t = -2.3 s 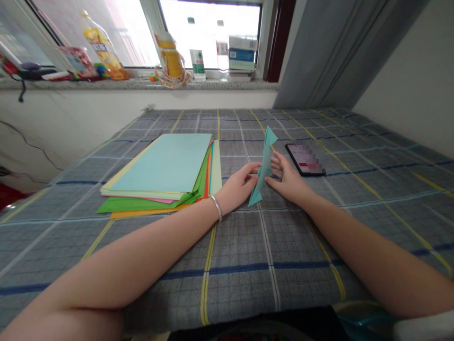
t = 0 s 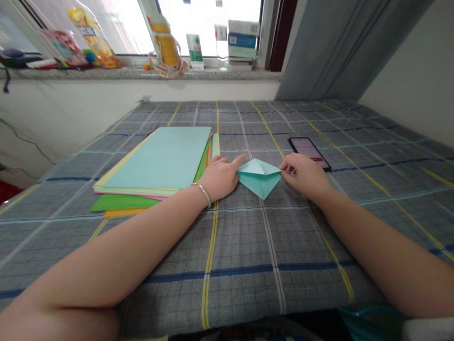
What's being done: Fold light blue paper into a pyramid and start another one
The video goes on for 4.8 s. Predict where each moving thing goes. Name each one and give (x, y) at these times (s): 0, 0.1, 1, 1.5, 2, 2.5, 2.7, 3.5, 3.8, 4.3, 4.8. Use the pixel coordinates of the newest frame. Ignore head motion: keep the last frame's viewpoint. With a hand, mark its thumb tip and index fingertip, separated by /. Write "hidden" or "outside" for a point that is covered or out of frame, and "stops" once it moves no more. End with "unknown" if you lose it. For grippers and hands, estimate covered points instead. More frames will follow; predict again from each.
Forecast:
left hand: (236, 172)/(244, 156) (237, 173)/(244, 161) (239, 176)/(248, 166) (238, 177)/(245, 168) (255, 181)/(255, 168) (263, 191)/(261, 171) (264, 192)/(263, 172) (261, 174)/(258, 162) (257, 179)/(254, 165) (249, 186)/(244, 173) (239, 181)/(233, 186)
right hand: (282, 171)/(283, 173) (283, 174)/(282, 175) (277, 181)/(277, 185) (277, 184)/(272, 187) (277, 184)/(272, 187) (271, 181)/(268, 177) (268, 182)/(263, 174) (269, 183)/(262, 172) (273, 187)/(266, 173) (290, 187)/(276, 178) (289, 181)/(283, 184)

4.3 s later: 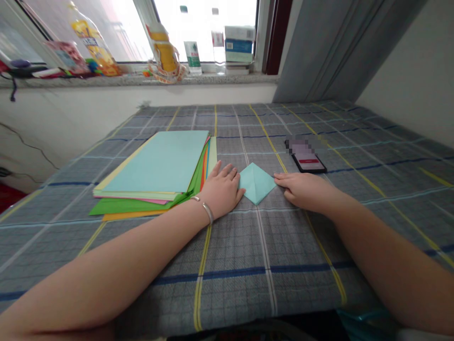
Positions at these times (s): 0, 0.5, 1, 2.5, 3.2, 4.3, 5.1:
left hand: (245, 189)/(240, 176) (235, 184)/(229, 189) (236, 180)/(234, 175) (252, 189)/(249, 174) (243, 187)/(237, 186) (241, 192)/(245, 180) (245, 191)/(244, 190)
right hand: (285, 190)/(272, 181) (284, 184)/(279, 187) (271, 180)/(266, 172) (252, 186)/(248, 171) (273, 187)/(276, 181) (267, 194)/(259, 186) (265, 197)/(258, 189)

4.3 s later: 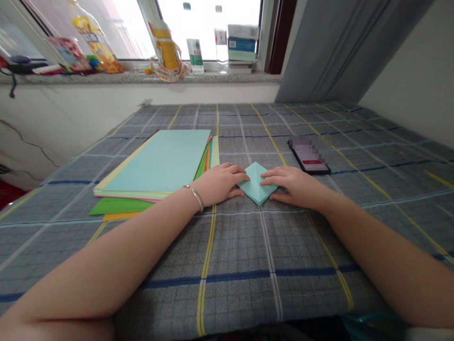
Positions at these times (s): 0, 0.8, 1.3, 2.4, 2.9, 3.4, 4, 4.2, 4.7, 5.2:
folded light blue paper: (258, 183) (258, 183) (258, 185) (260, 185) (262, 184) (261, 187) (264, 190) (264, 192) stops
left hand: (245, 193)/(249, 180) (249, 191)/(248, 190) (250, 192)/(245, 191) (248, 182)/(240, 184) (248, 181)/(242, 183) (258, 189)/(252, 181) (259, 189)/(250, 184) (258, 188)/(251, 181) (249, 192)/(251, 188) (241, 194)/(239, 196)
right hand: (271, 195)/(262, 186) (269, 198)/(262, 190) (266, 195)/(258, 192) (285, 182)/(284, 186) (286, 181)/(281, 180) (262, 185)/(261, 187) (265, 177)/(273, 188) (265, 176)/(272, 187) (265, 192)/(261, 194) (267, 193)/(274, 202)

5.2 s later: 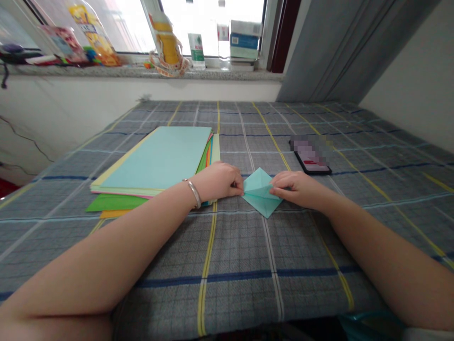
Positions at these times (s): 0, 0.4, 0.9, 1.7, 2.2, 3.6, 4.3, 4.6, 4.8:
left hand: (242, 193)/(240, 195) (254, 192)/(244, 192) (252, 182)/(241, 189) (250, 177)/(243, 183) (250, 178)/(242, 183) (259, 184)/(254, 181) stops
right hand: (269, 192)/(275, 201) (265, 182)/(272, 191) (263, 173)/(272, 182) (279, 194)/(283, 190) (289, 192)/(290, 195) (275, 186)/(281, 191) (288, 190)/(289, 191) (291, 186)/(292, 190) (281, 185)/(278, 183)

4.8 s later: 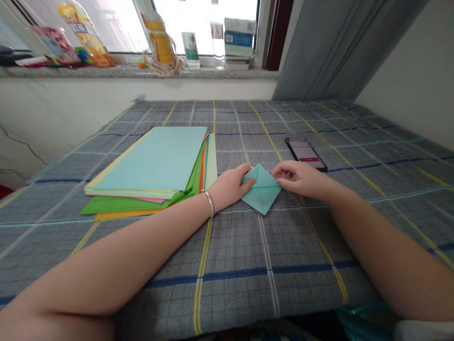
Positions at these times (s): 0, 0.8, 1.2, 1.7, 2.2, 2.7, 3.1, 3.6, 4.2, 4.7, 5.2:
left hand: (254, 180)/(250, 179) (234, 188)/(230, 190) (232, 188)/(231, 191) (238, 180)/(233, 185) (249, 179)/(241, 181) (246, 177)/(245, 175) (246, 179)/(254, 173) (239, 184)/(238, 173) (237, 187)/(233, 187) (259, 191)/(264, 175) (260, 194)/(264, 175)
right hand: (276, 183)/(274, 182) (259, 179)/(263, 185) (264, 183)/(272, 189) (263, 183)/(266, 188) (263, 176)/(275, 182) (264, 176)/(266, 173) (264, 176)/(261, 172) (264, 175)/(258, 172) (264, 175)/(259, 172) (265, 174)/(261, 172) (266, 173)/(266, 174)

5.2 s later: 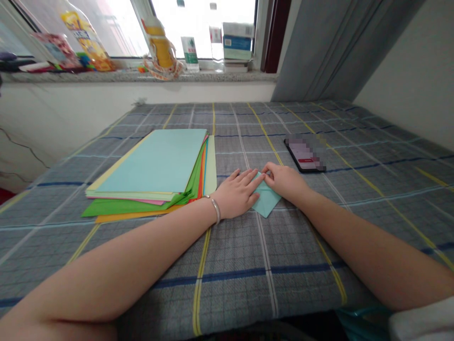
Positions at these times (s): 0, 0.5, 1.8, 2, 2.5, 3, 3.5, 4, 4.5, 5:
right hand: (265, 175)/(265, 175) (280, 186)/(285, 191) (288, 190)/(297, 187) (280, 179)/(283, 180) (265, 181)/(266, 181) (265, 183)/(265, 183) (265, 184)/(266, 183) (266, 184)/(266, 183) (268, 184)/(267, 183) (267, 187)/(262, 190)

